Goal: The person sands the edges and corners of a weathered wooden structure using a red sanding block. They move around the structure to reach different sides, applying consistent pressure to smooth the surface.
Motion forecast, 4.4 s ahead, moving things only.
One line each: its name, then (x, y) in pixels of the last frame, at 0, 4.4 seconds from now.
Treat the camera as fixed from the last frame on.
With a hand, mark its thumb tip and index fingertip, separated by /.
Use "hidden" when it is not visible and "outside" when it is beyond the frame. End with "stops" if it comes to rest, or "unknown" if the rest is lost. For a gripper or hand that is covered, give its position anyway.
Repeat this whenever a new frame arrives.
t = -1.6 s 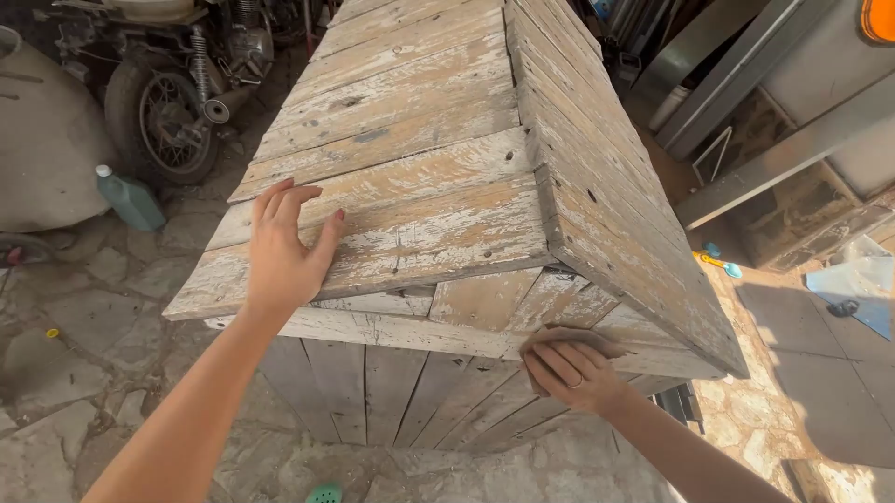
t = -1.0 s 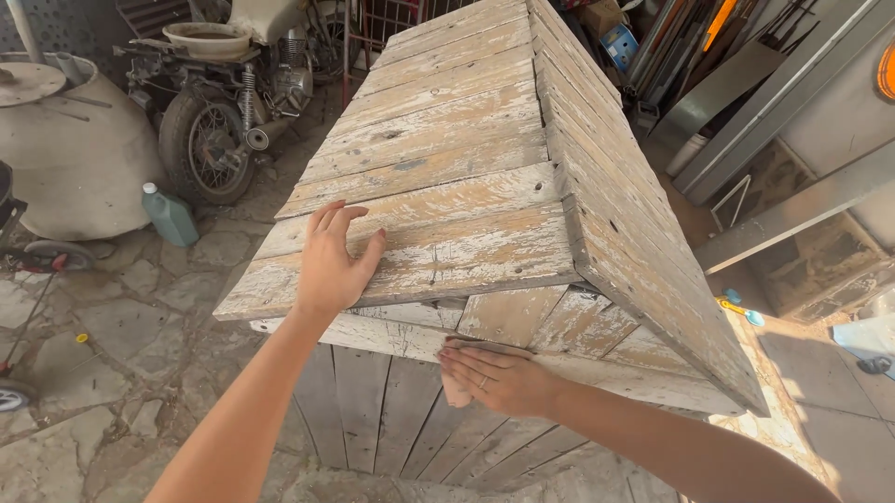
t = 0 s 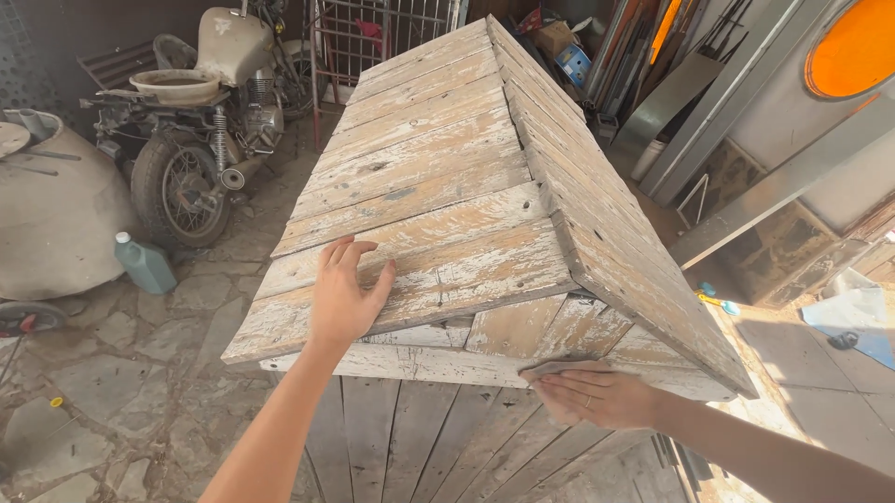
red folded sandpaper: (559, 381) (413, 443)
left hand: (391, 266)/(377, 250) (391, 434)/(388, 444)
right hand: (570, 397)/(538, 389) (442, 438)/(430, 437)

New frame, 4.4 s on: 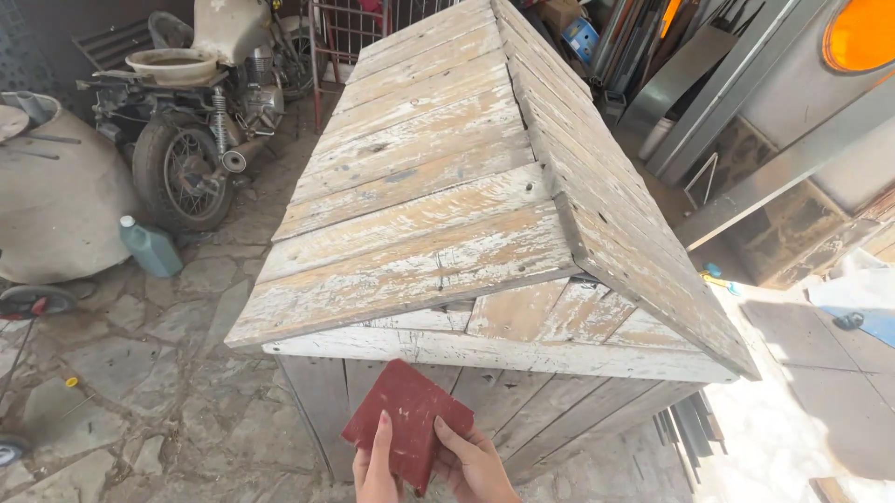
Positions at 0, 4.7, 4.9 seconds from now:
red folded sandpaper: (407, 422) (308, 388) (336, 372)
left hand: (384, 414)/(382, 424) (332, 376)/(281, 374) (367, 361)/(331, 359)
right hand: (436, 417)/(425, 416) (637, 407)/(618, 404) (646, 428)/(628, 417)

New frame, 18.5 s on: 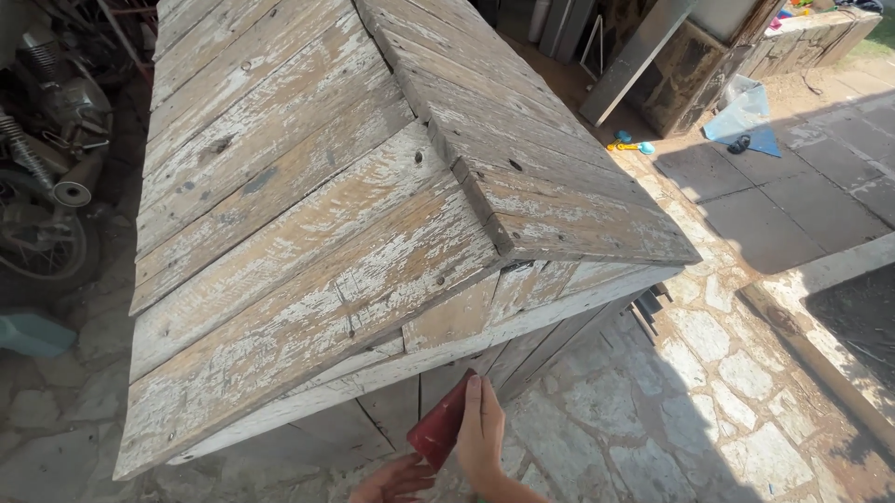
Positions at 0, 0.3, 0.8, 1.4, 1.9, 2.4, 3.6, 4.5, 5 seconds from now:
red folded sandpaper: (442, 423) (490, 378) (501, 364) (288, 437) (442, 376) (212, 469) (308, 429) (391, 384) (413, 378)
left hand: (412, 476)/(422, 454) (468, 383)/(484, 382) (482, 353)/(452, 390) (268, 432)/(272, 449) (419, 369)/(400, 412) (186, 459)/(195, 449) (285, 418)/(292, 429) (372, 375)/(377, 366) (390, 369)/(395, 362)
right hand: (476, 380)/(461, 407) (514, 343)/(508, 369) (504, 349)/(494, 350) (291, 424)/(280, 421) (450, 362)/(443, 355) (208, 455)/(203, 450) (305, 416)/(301, 406) (407, 367)/(401, 357) (427, 364)/(423, 356)

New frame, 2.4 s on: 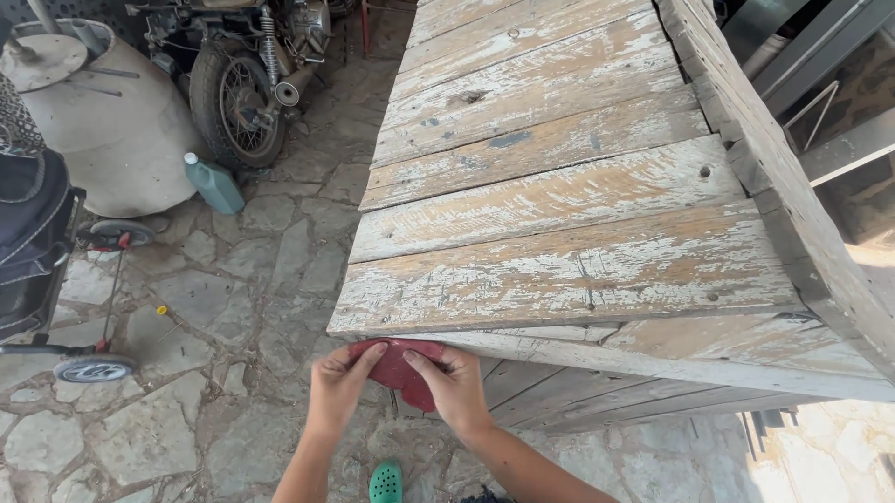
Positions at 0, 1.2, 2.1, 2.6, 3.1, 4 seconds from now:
red folded sandpaper: (400, 369) (484, 375) (576, 374) (596, 379) (528, 377) (424, 370)
left hand: (381, 350)/(386, 345) (469, 357)/(471, 369) (571, 359)/(575, 353) (587, 361)/(591, 357) (514, 365)/(518, 357) (408, 354)/(412, 351)
right hand: (408, 356)/(401, 350) (487, 364)/(480, 352) (590, 365)/(582, 353) (608, 372)/(601, 362) (539, 367)/(533, 360) (435, 358)/(430, 352)

